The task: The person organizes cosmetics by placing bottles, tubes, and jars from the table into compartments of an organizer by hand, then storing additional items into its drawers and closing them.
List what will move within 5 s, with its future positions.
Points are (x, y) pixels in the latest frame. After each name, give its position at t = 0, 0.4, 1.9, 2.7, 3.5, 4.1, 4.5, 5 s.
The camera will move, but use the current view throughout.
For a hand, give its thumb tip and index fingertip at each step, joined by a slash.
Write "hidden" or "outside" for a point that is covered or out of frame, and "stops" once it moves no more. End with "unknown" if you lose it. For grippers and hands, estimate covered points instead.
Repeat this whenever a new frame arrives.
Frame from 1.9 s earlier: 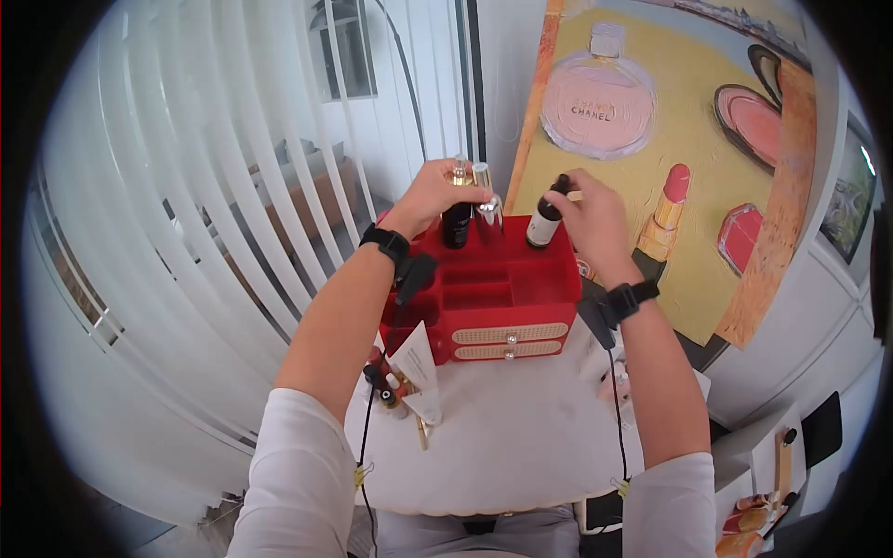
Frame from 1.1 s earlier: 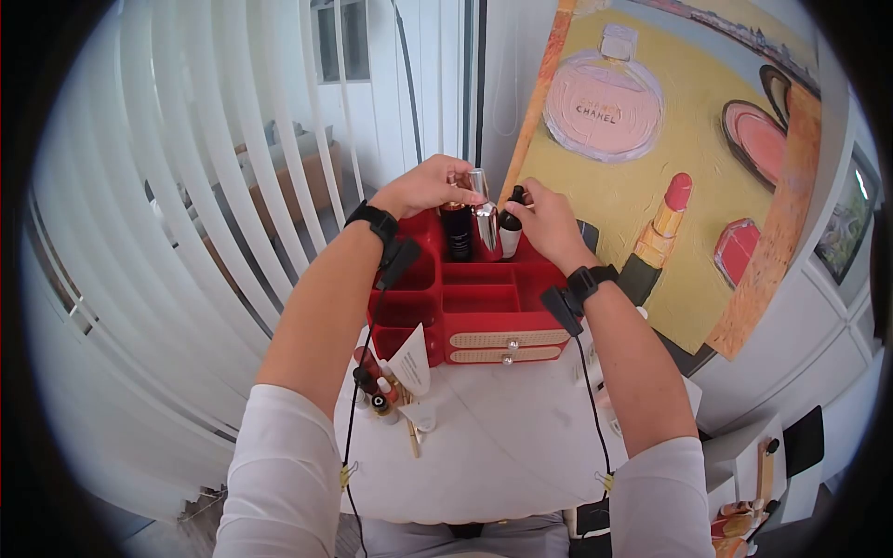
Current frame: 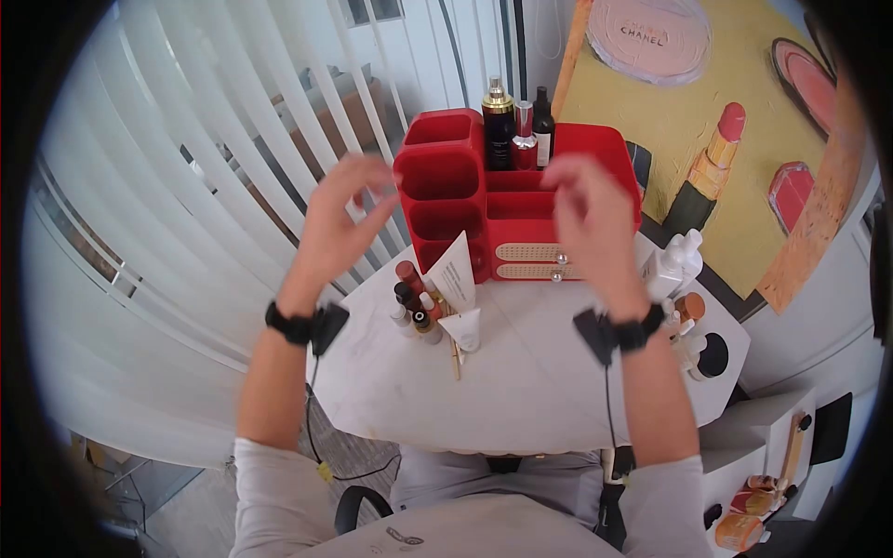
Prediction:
large white tube: (453, 272) (466, 272) (568, 121) stops
small white tube: (463, 329) (479, 324) (588, 126) stops
small white pump bottle: (400, 317) (400, 317) (400, 317) (393, 319) (398, 327) (506, 136) (515, 155) (500, 159)
brown bottle with black cap: (406, 296) (406, 296) (406, 296) (405, 302) (426, 326) (531, 145) (534, 167) (526, 164)
dropper bottle with gold collar: (424, 325) (424, 325) (424, 325) (423, 323) (488, 319) (569, 146) (560, 167) (550, 166)
pink nail polish: (430, 306) (430, 306) (430, 306) hidden (512, 319) (594, 146) (582, 167) (583, 171)
left hand: (394, 204)/(400, 181) (461, 273)/(448, 273) (377, 228)/(379, 213) (405, 338)/(404, 309) (432, 340)/(427, 322) (528, 169)/(514, 153) (527, 190)/(507, 167) (464, 169)/(460, 133)
right hand: (556, 208)/(550, 168) (477, 346)/(487, 321) (605, 153)/(615, 119) (421, 346)/(420, 316) (479, 333)/(489, 308) (562, 139)/(572, 142) (547, 182)/(573, 173) (564, 172)/(575, 149)

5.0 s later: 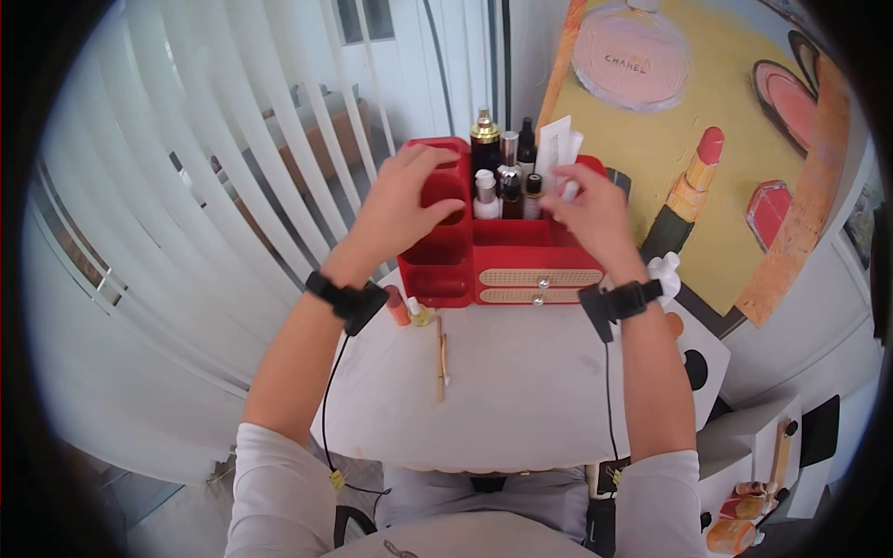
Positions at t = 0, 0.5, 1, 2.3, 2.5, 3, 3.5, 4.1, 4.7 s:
pink nail polish: (565, 198) (512, 222) (541, 210) (527, 230) stops
coral bottle with brown cap: (396, 306) (394, 303) (397, 295) (483, 216) stops
yellow nail polish: (419, 311) (417, 313) (426, 303) (504, 231) stops
thin gold makeup brushes: (442, 357) (442, 357) (442, 357) (442, 352) (427, 345) (425, 272) hidden hidden hidden
clear square perfume bottle: (660, 372) (660, 372) (660, 372) (660, 372) (660, 372) (660, 372) (660, 372) (651, 374) (640, 376)
left hand: (453, 196)/(450, 161) (409, 322)/(412, 290) (423, 302)/(422, 294) (448, 366)/(427, 368) (415, 362)/(405, 364) (416, 260)/(434, 275) (407, 241)/(446, 266) (496, 310)/(495, 330) (502, 316)/(501, 335)
right hand: (547, 200)/(558, 178) (515, 208)/(506, 190) (545, 193)/(541, 181) (516, 304)/(518, 288) (499, 345)/(493, 335) (523, 339)/(515, 335) (520, 339)/(513, 335) (644, 315)/(651, 300) (640, 380)/(655, 354)

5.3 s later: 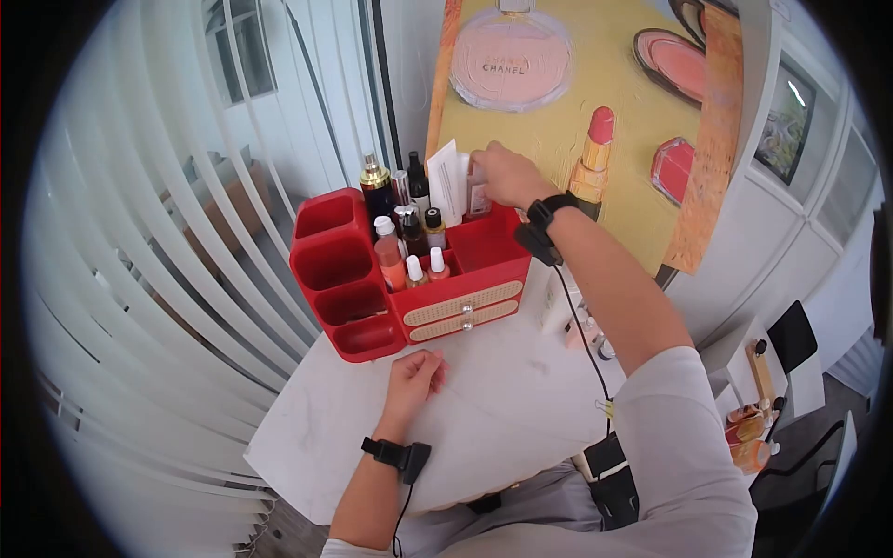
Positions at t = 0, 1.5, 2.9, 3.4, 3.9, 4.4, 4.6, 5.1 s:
small blue jar with silver lid: hidden hidden (606, 348) (554, 369) (499, 267) (477, 229) (470, 218) (470, 218)
amber jar with orange lid: (601, 309) (601, 309) (601, 309) (601, 309) (601, 309) (601, 309) (601, 309) (619, 291)
left hand: (437, 348)/(444, 368) (442, 355)/(447, 373) (488, 405)/(487, 374) (481, 402)/(480, 377) stops
right hand: (485, 189)/(479, 165) (488, 191)/(492, 159) (539, 368)/(539, 348) (562, 377)/(560, 364) (513, 280)/(514, 257) (480, 214)/(477, 211) (515, 200)/(514, 194) (608, 306)/(614, 285)

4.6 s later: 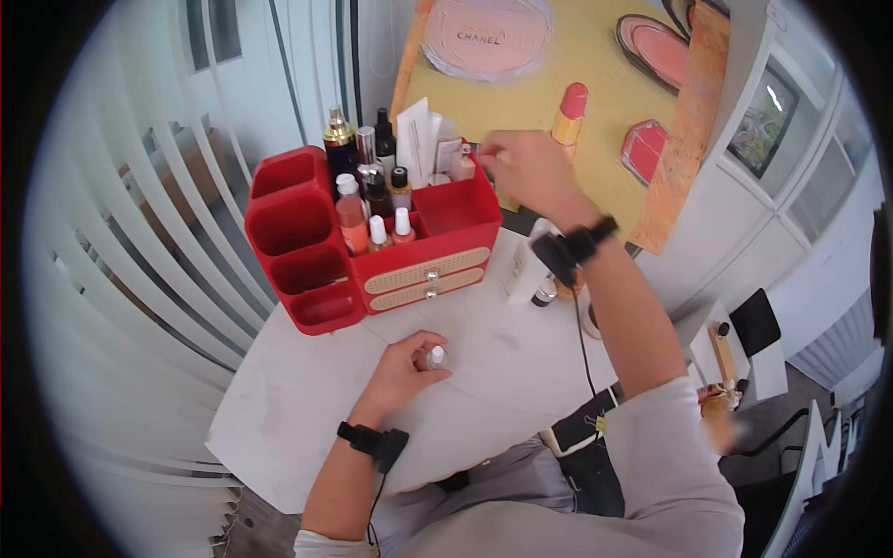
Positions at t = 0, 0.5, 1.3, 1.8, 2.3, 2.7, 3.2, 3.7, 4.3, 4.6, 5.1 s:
clear nail polish with white cap: (435, 357) (433, 357) (435, 358) (435, 357) (436, 356) (437, 356) (440, 341) (496, 199) (488, 207) stops
amber jar with orange lid: (568, 285) (589, 263) (466, 195) (466, 195) (466, 195) (466, 195) (466, 195) (466, 195) (466, 195) (466, 195) hidden
dark red jar with silver lid: (544, 292) (544, 292) (544, 292) (549, 311) (437, 192) (428, 203) (431, 204) (431, 204) (431, 204) (431, 204) hidden
white lotion bottle with printed label: (557, 238) (557, 238) (557, 238) (557, 238) (557, 238) (557, 238) (557, 238) (557, 238) (557, 238) (562, 221) (469, 173)
left hand: (448, 376)/(444, 348) (442, 375)/(441, 347) (440, 375)/(441, 352) (442, 374)/(437, 353) (440, 375)/(438, 353) (439, 374)/(438, 353) (451, 370)/(443, 342) (437, 359)/(431, 324) (437, 353)/(434, 334) stops
right hand: (489, 163)/(487, 157) (578, 278)/(584, 257) (516, 199)/(523, 179) (543, 313)/(562, 310) (451, 208)/(449, 189) (445, 203)/(448, 190) (445, 348)/(452, 335) (499, 202)/(505, 198) (571, 221)/(582, 192) (552, 245)/(565, 217) (487, 176)/(495, 134)

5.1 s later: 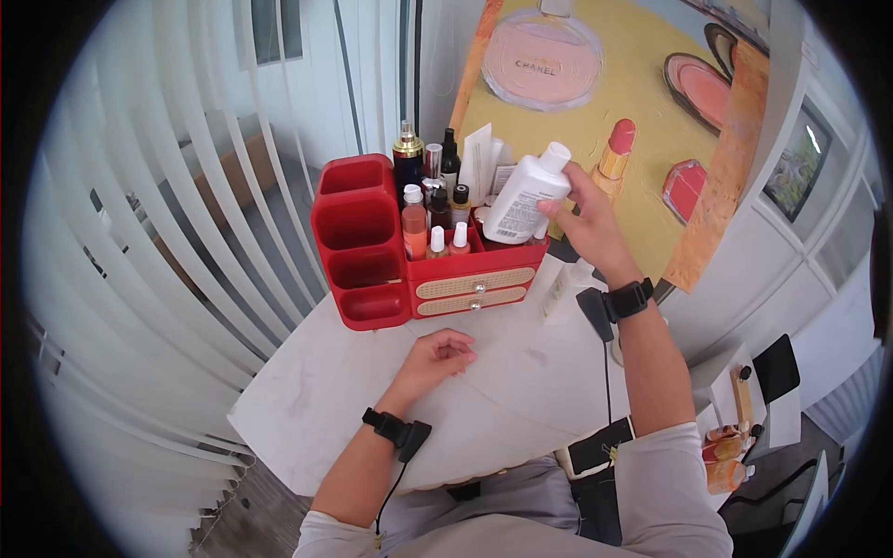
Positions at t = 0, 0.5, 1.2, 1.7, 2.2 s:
white lotion bottle with printed label: (526, 197) (510, 209) stops
wide jar with black lid: hidden hidden (585, 370) (476, 320) hidden
lower red drawer with woven front: (473, 303) (473, 303) (483, 359) (490, 381) (480, 319)
left hand: (471, 357)/(472, 344) (472, 354)/(467, 327) (485, 397)/(490, 365) (493, 415)/(498, 380) (484, 356)/(484, 320)
right hand: (542, 201)/(552, 164) (574, 244)/(593, 195) (554, 392)/(567, 348) (467, 342)/(490, 328) (559, 313)/(587, 276)

